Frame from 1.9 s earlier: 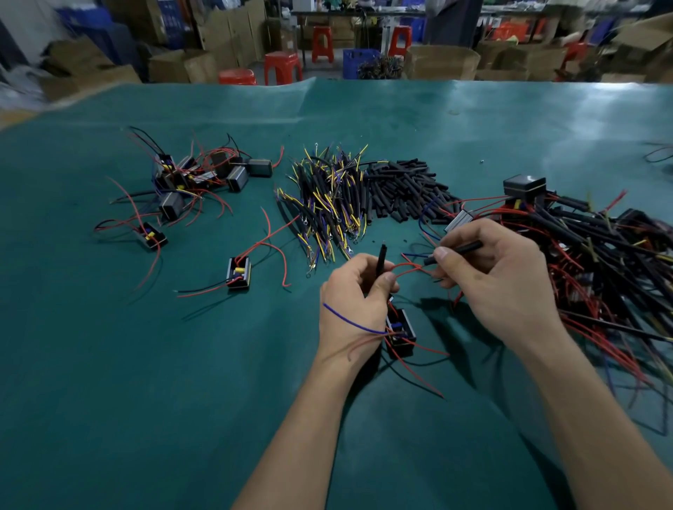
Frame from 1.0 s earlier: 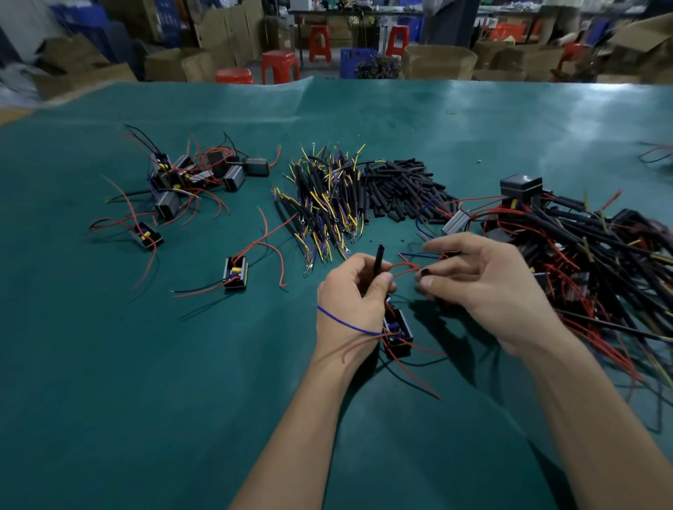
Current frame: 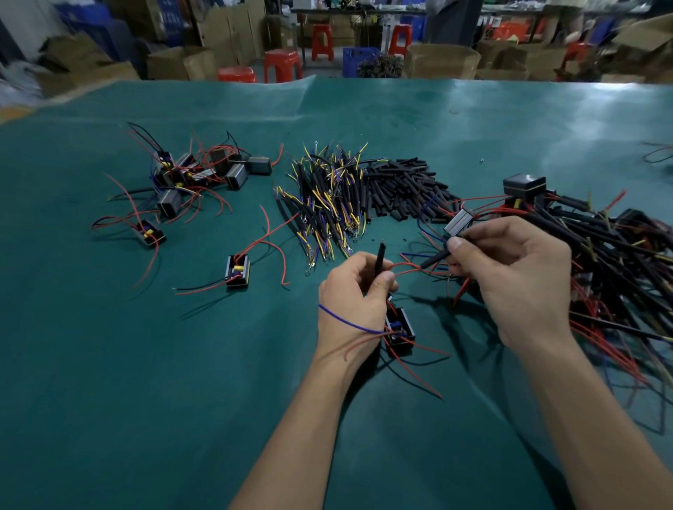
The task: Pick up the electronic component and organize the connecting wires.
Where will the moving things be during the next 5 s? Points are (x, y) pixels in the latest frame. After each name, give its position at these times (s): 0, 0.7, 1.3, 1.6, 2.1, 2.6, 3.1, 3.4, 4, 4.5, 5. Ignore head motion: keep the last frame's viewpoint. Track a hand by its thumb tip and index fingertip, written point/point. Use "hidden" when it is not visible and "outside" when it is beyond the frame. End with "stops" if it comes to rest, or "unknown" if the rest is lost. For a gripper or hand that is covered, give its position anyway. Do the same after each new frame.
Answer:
black electronic module assembly with red and blue wires: (399, 328) (396, 327) (397, 327) (398, 326) (396, 330) (397, 333) (400, 337) (398, 339) (413, 330) (428, 331) (433, 330)
short black heat-shrink sleeve: (443, 254) (447, 251) (448, 249) (444, 252) (443, 254) (439, 254) (433, 253) (429, 258) (444, 254) (428, 269) (442, 265)
short black heat-shrink sleeve: (380, 263) (372, 261) (373, 261) (371, 260) (375, 267) (379, 269) (384, 275) (380, 273) (398, 271) (389, 289) (386, 289)
left hand: (385, 275)/(392, 270) (379, 274)/(387, 265) (379, 272)/(386, 267) (378, 273)/(384, 266) (381, 275)/(389, 271) (385, 281)/(394, 277) (396, 288)/(402, 289) (401, 288)/(400, 285) (404, 294)/(406, 280) (411, 301)/(404, 292) (412, 299)/(408, 287)
right hand: (452, 241)/(464, 242) (440, 244)/(442, 243) (435, 244)/(442, 243) (428, 248)/(435, 244) (427, 248)/(435, 250) (421, 247)/(430, 248) (412, 255)/(422, 248) (406, 261)/(417, 258) (420, 252)/(435, 244) (405, 278)/(415, 266) (424, 266)/(431, 257)

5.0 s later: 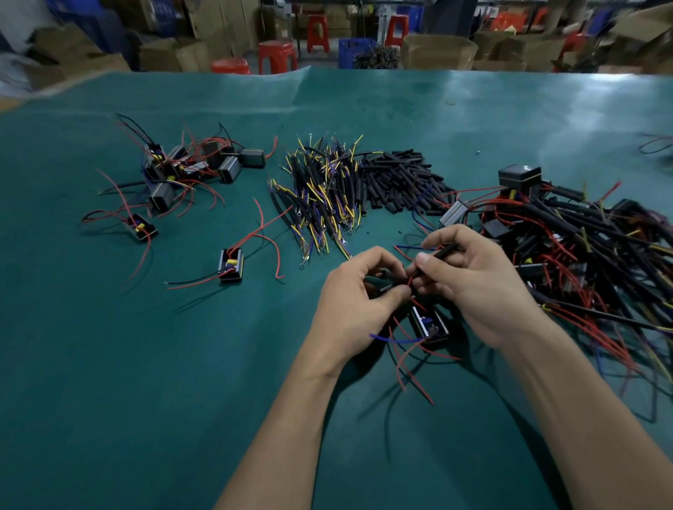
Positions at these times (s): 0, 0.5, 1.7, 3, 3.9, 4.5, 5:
black electronic module assembly with red and blue wires: (427, 322) (426, 314) (423, 316) (391, 314) (384, 307) (378, 306) (383, 313)
short black heat-shrink sleeve: (436, 257) (424, 250) (405, 248) (375, 252) (368, 250) (364, 252) (373, 250)
short black heat-shrink sleeve: (381, 282) (389, 272) hidden (374, 282) (374, 282) (367, 272) (374, 278)
left hand: (406, 291)/(402, 279) (410, 283)/(399, 277) (403, 287)/(402, 277) (376, 259)/(378, 257) (378, 260)/(373, 255) (365, 248)/(363, 256) (377, 254)/(377, 257)
right hand: (419, 258)/(425, 249) (418, 242)/(419, 248) (409, 296)/(404, 285) (389, 297)/(391, 295) (387, 289)/(389, 294) (387, 277)/(388, 284) (386, 285)/(387, 289)

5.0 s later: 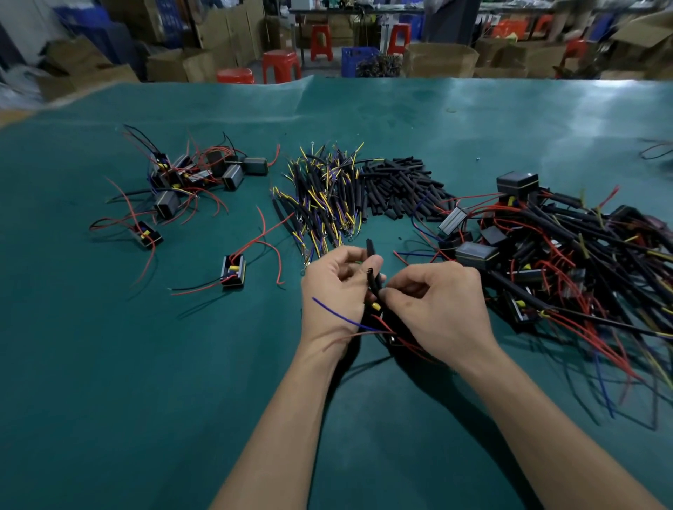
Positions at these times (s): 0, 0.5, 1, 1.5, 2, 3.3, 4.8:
black electronic module assembly with red and blue wires: (383, 319) (409, 335) (410, 335) (407, 336) (407, 335) (399, 344) (387, 349)
short black heat-shrink sleeve: (372, 257) (397, 276) (402, 281) stops
short black heat-shrink sleeve: (373, 284) (370, 282) (367, 280) (364, 278) (367, 283) (361, 286) (358, 284)
left hand: (377, 260)/(377, 263) (404, 276)/(408, 269) (378, 296)/(388, 271) (400, 283)/(401, 278) (395, 287)/(407, 279) (398, 286)/(407, 286) (396, 282)/(402, 284)
right hand: (385, 291)/(387, 295) (405, 259)/(402, 255) (406, 259)/(411, 255) (412, 261)/(414, 259) (422, 279)/(426, 283) (419, 281)/(419, 285) (409, 280)/(412, 287)

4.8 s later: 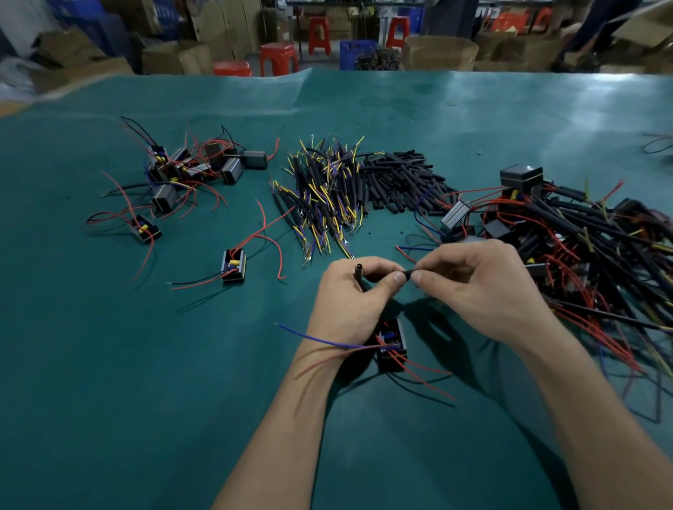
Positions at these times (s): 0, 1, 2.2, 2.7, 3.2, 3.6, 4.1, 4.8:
black electronic module assembly with red and blue wires: (390, 343) (397, 342) (396, 343) (393, 344) (301, 360) (278, 349) (274, 347) (362, 327)
short black heat-shrink sleeve: (401, 277) (390, 278) (404, 273) (405, 270) (304, 276) (269, 274) (265, 272) hidden
short black heat-shrink sleeve: (361, 278) hidden (397, 261) (398, 260) (294, 269) (260, 269) (255, 269) hidden
black sleeved cable with yellow and purple leads: hidden hidden hidden hidden hidden hidden (277, 214) (377, 237)
left hand: (399, 276)/(405, 277) (393, 276)/(398, 273) (409, 270)/(398, 278) (403, 271)/(394, 280) (300, 276)/(293, 289) (266, 277)/(260, 293) (261, 276)/(258, 291) (330, 255)/(331, 267)
right hand: (413, 274)/(416, 281) (402, 270)/(398, 263) (415, 259)/(415, 261) (418, 257)/(419, 262) (320, 248)/(326, 251) (296, 213)/(304, 210) (285, 222)/(295, 208) (389, 289)/(368, 244)

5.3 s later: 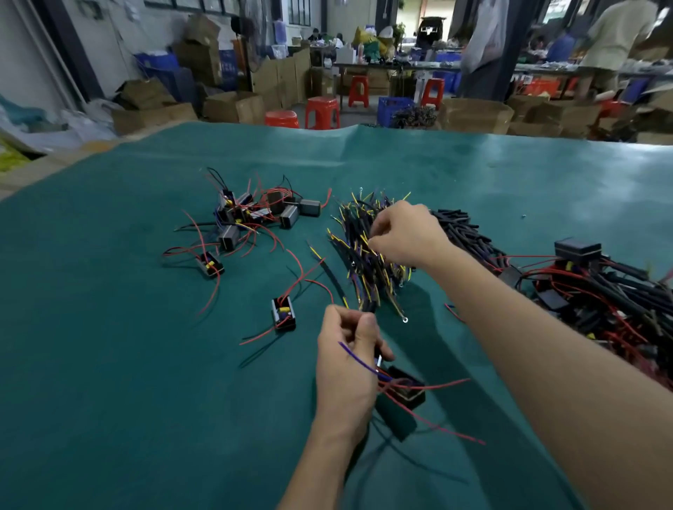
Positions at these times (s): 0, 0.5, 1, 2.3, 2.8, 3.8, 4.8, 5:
black sleeved cable with yellow and purple leads and ring terminal: hidden hidden (441, 206) (481, 364) (459, 364) (424, 369) stops
left hand: (365, 311)/(366, 328) (369, 313)/(371, 327) (368, 311)/(371, 326) (374, 309)/(373, 325) (380, 315)/(379, 329) (379, 320)/(378, 318) (388, 325)/(402, 315) (385, 322)/(396, 308)
right hand: (375, 243)/(372, 241) (379, 239)/(390, 240) (497, 179)/(507, 179) (545, 399)/(545, 390) (415, 330)/(426, 333) (407, 309)/(412, 315) (403, 310)/(405, 311) (403, 314)/(403, 317)

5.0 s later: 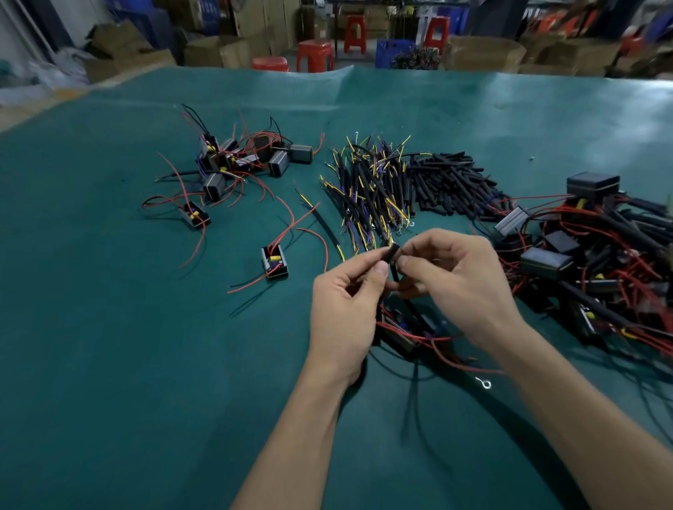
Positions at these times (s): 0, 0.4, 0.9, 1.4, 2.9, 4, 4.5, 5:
black electronic module assembly with red and blue wires: (400, 333) (403, 336) (405, 340) (404, 337) (404, 345) (405, 353) stops
black sleeved cable with yellow and purple leads and ring terminal: (419, 315) (420, 318) (423, 322) (432, 322) (429, 340) (434, 344) (421, 345) (420, 350)
left hand: (382, 267)/(393, 251) (383, 266)/(399, 250) (389, 265)/(394, 255) (393, 267)/(399, 256) (407, 276)/(413, 270) (407, 281)/(414, 275) (405, 279)/(411, 264) (417, 274)/(415, 267)
right hand: (400, 259)/(400, 260) (403, 256)/(401, 260) (405, 252)/(403, 256) (406, 258)/(401, 254) (421, 269)/(428, 274) (418, 260)/(414, 264) (414, 262)/(419, 261) (412, 262)/(414, 256)

